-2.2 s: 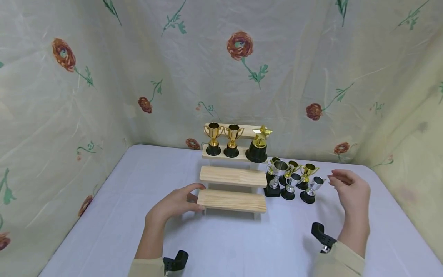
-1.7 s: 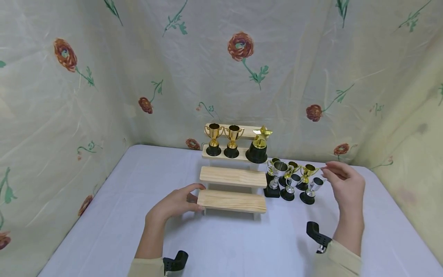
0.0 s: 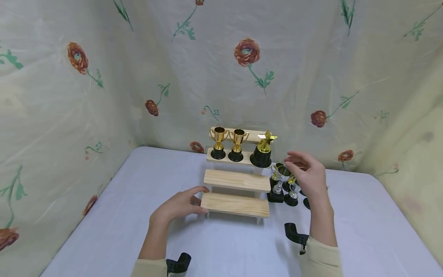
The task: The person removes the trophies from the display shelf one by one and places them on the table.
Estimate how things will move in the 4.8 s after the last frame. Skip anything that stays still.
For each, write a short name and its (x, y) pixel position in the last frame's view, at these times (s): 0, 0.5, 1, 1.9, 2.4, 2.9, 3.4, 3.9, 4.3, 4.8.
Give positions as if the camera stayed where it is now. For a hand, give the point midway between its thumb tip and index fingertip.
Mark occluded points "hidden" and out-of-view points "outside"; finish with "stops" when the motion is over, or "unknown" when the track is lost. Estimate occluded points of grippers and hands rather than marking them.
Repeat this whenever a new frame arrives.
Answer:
gold star trophy with black base: (264, 149) (264, 149) (264, 149) (262, 152) (262, 155) (269, 162) (278, 172) (285, 185) (287, 190) (287, 193)
right hand: (290, 156) (285, 155) (281, 144) (273, 138) (274, 142) (281, 148) (290, 157) (297, 170) (301, 176) (299, 179)

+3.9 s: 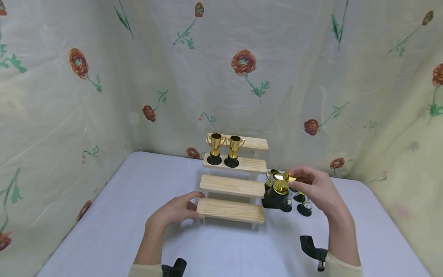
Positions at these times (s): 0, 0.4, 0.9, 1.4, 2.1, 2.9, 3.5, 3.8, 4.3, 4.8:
gold star trophy with black base: (280, 190) (282, 195) (282, 198) (275, 207) (273, 211) stops
right hand: (291, 176) (295, 181) (293, 184) (286, 192) (281, 199) (285, 197) (283, 184) (279, 174) (268, 161) (259, 147)

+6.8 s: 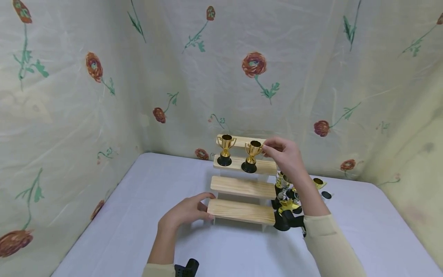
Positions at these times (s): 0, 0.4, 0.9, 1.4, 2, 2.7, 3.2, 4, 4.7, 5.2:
gold cup trophy with black base: (252, 156) (258, 161) (268, 167) (278, 173) (296, 183) (308, 188) (314, 193) (312, 205) (304, 214) (304, 215)
right hand: (268, 146) (274, 151) (284, 156) (294, 163) (312, 173) (324, 178) (331, 183) (326, 193) (317, 201) (317, 202)

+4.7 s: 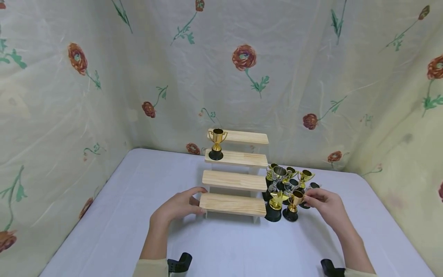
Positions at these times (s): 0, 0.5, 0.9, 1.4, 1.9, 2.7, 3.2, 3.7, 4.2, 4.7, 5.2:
right hand: (306, 192) (306, 193) (306, 196) (310, 191) (307, 181) (288, 172) (280, 168) (270, 161) (258, 154) (248, 152) (245, 145)

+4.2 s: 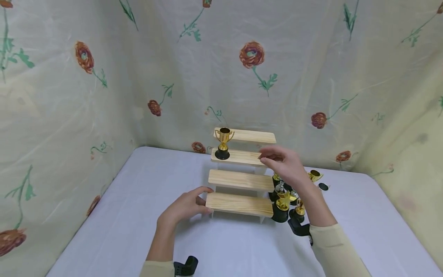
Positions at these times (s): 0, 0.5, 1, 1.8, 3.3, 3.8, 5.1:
gold cup trophy with black base: (224, 144) (224, 144) (224, 144) (224, 144) (228, 148) (234, 151) (248, 161)
right hand: (265, 154) (255, 151) (252, 145) (243, 138) (244, 137) (250, 141) (264, 150)

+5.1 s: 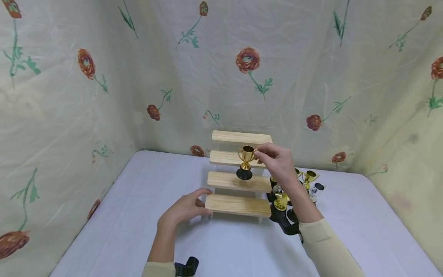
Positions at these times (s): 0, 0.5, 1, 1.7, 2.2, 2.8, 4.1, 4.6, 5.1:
gold cup trophy with black base: (246, 162) (255, 164) (265, 166) (279, 169) (287, 173) (298, 178) (318, 188) (326, 192) (332, 196)
right hand: (261, 151) (270, 154) (280, 156) (294, 159) (302, 163) (314, 168) (333, 179) (341, 182) (346, 185)

